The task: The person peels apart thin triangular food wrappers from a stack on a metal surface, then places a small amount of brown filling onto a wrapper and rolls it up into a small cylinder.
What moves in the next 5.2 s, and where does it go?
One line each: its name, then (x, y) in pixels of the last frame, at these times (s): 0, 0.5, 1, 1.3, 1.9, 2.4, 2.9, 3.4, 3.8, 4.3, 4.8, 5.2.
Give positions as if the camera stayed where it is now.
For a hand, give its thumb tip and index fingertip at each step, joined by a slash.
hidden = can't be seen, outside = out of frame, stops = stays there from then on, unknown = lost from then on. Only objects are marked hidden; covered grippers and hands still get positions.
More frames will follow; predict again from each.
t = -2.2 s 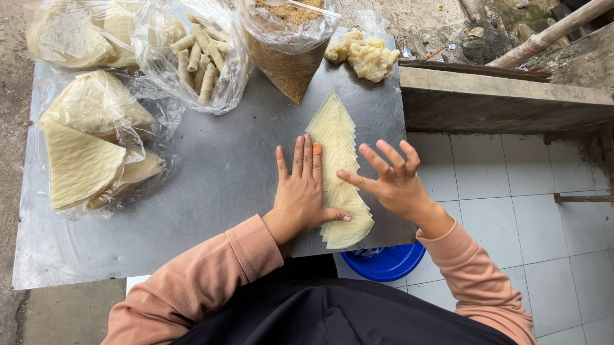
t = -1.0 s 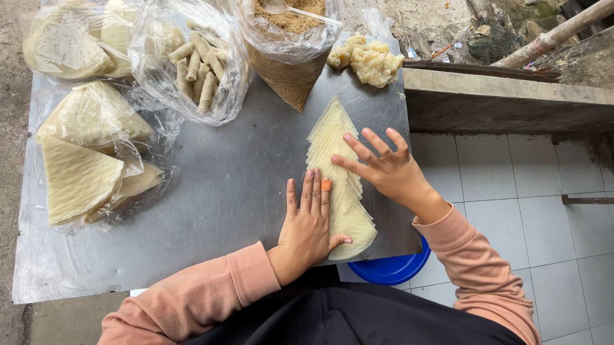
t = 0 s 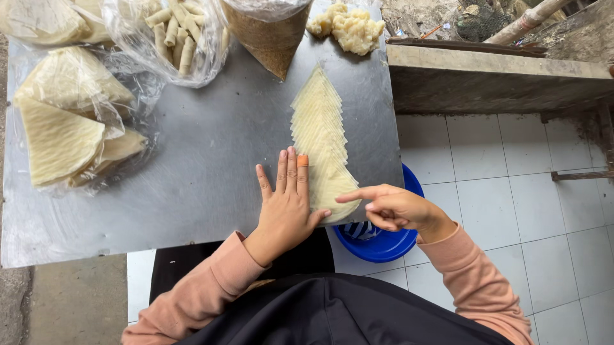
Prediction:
thin triangular wrapper: hidden hidden (338, 198) (337, 204) (350, 193) (370, 123) (265, 102) (257, 123) (243, 126) (232, 148) (217, 159) (217, 159)
left hand: (331, 212)/(297, 156) (328, 208)/(300, 161) (299, 208)/(303, 179) (306, 212)/(311, 184) (310, 206)/(314, 180) (295, 193)/(298, 160) (226, 161)/(214, 122) (239, 146)/(227, 108) (233, 147)/(225, 117) (218, 160)/(208, 124) (212, 164)/(197, 130) (200, 175)/(187, 140)
right hand: (370, 205)/(340, 197) (378, 216)/(350, 192) (336, 227)/(341, 212) (312, 223)/(327, 205) (364, 196)/(373, 179) (394, 107)/(398, 80) (249, 100)/(245, 80) outside outside outside outside outside

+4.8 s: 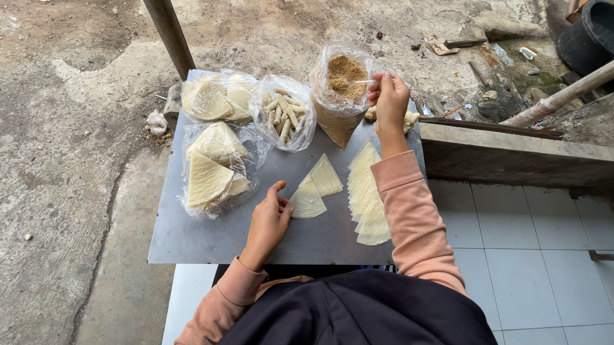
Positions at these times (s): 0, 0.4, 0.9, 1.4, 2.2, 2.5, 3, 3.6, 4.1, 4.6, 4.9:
clear plastic spoon: (356, 83) (378, 101) (312, 200) (315, 203) (352, 80) stops
thin triangular wrapper: (306, 201) (306, 201) (306, 201) (298, 208) (297, 206) (299, 203) (298, 202) (297, 199) (299, 195) stops
left hand: (290, 208)/(283, 183) (283, 216)/(277, 190) (282, 214)/(273, 189) (279, 210)/(273, 189) (290, 211)/(280, 186) (294, 211)/(285, 185) (294, 211)/(287, 184) (290, 222)/(297, 194) (294, 214)/(297, 192) (291, 199)/(295, 181) (296, 204)/(297, 190)
right hand: (387, 69)/(372, 74) (408, 93)/(395, 97) (338, 187)/(328, 191) (338, 195)/(329, 197) (356, 85)/(386, 60) (322, 201)/(327, 193) (311, 210)/(314, 209) (301, 214)/(299, 204) (302, 209)/(303, 206) (298, 203)/(305, 197) (303, 204)/(304, 202)

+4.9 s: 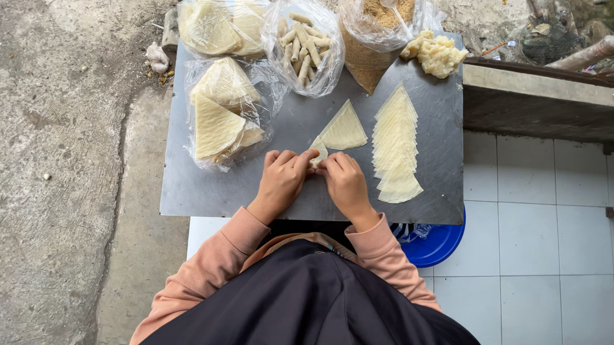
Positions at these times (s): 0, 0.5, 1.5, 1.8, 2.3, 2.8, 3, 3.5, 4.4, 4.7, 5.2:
clear plastic spoon: (397, 14) (397, 14) (397, 14) (397, 14) (397, 14) (397, 14) (397, 14) (391, 16) (381, 5) outside (382, 113)
thin triangular wrapper: (318, 158) (317, 160) (314, 162) (315, 166) (314, 162) (320, 147) (313, 79) hidden hidden hidden hidden
left hand: (313, 168)/(316, 153) (310, 170)/(311, 149) (308, 165)/(303, 146) (308, 169)/(312, 149) (309, 158)/(294, 127) (322, 148)/(322, 127) (313, 83)/(304, 58) (328, 134)/(323, 105) (321, 140)/(321, 120) (321, 141)/(320, 120) (320, 138)/(314, 117)
right hand: (321, 168)/(322, 167) (318, 174)/(322, 166) (317, 166)/(322, 162) (317, 171)/(322, 165) (317, 155)/(328, 144) (379, 150)/(381, 149) (410, 133)/(409, 133) (391, 32)/(402, 28) outside outside (419, 104)/(409, 106)

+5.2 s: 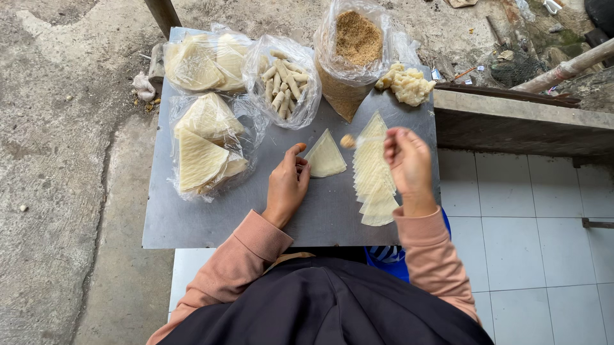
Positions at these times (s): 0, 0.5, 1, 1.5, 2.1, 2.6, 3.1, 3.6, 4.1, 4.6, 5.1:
clear plastic spoon: (365, 140) (339, 159) (353, 162) (390, 44) (367, 47) stops
left hand: (308, 165)/(301, 145) (311, 166)/(305, 145) (313, 163)/(309, 145) (318, 169)/(320, 149) (321, 171)/(324, 151) (324, 178)/(329, 155) (325, 166)/(328, 146) (318, 156)/(327, 141) (323, 156)/(316, 134) (324, 153)/(322, 140) (321, 152)/(319, 139)
right hand: (399, 131)/(390, 132) (364, 151)/(355, 152) (373, 160)/(365, 160) (432, 53)/(421, 45) (340, 171)/(350, 167) (334, 171)/(335, 163) (331, 166)/(330, 163) (331, 158)/(334, 154) (329, 154)/(336, 155) (330, 152)/(333, 151) (329, 151)/(332, 148)

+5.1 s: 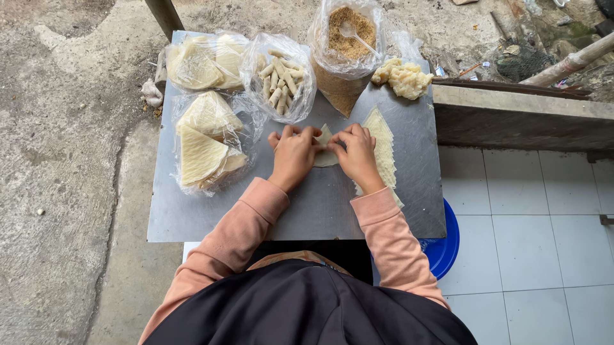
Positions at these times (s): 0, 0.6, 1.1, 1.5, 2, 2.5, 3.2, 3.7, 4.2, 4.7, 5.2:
clear plastic spoon: (359, 39) (359, 39) (359, 39) (359, 39) (359, 39) (359, 39) (359, 44) (355, 32) (355, 31) (369, 31) (373, 35)
thin triangular wrapper: (324, 142) (323, 146) (322, 146) (322, 143) (318, 134) (278, 74) hidden hidden hidden hidden hidden
left hand: (319, 147)/(317, 134) (320, 144)/(315, 136) (318, 147)/(319, 135) (318, 142)/(309, 124) (313, 149)/(302, 121) (321, 142)/(321, 115) (316, 150)/(322, 118) (314, 147)/(331, 120) (311, 143)/(308, 121) (300, 163)/(295, 138) (302, 160)/(297, 133)
right hand: (327, 146)/(330, 143) (328, 148)/(330, 143) (329, 148)/(330, 143) (324, 138)/(331, 134) (319, 136)/(321, 129) (315, 64)/(317, 55) (365, 63)/(376, 57) (364, 34)/(371, 28) (374, 25)/(370, 23) (382, 14)/(375, 17) (401, 23)/(387, 25)

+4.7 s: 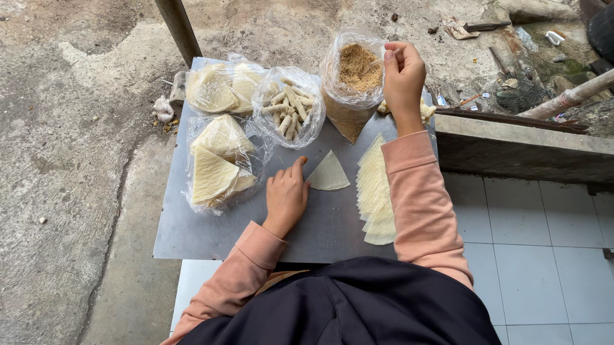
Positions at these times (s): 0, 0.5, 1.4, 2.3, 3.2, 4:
clear plastic spoon: (378, 62) (381, 66) (376, 73) (341, 174) (387, 85) (368, 81)
left hand: (307, 183)/(303, 159) (309, 181)/(305, 155) (310, 179)/(303, 154) (314, 180)/(309, 157) (322, 184)/(319, 161) (324, 184)/(323, 159)
right hand: (391, 49)/(384, 50) (408, 56)/(395, 57) (410, 68)/(402, 66) (364, 169)/(356, 167) (423, 94)/(417, 85) (346, 184)/(349, 182)

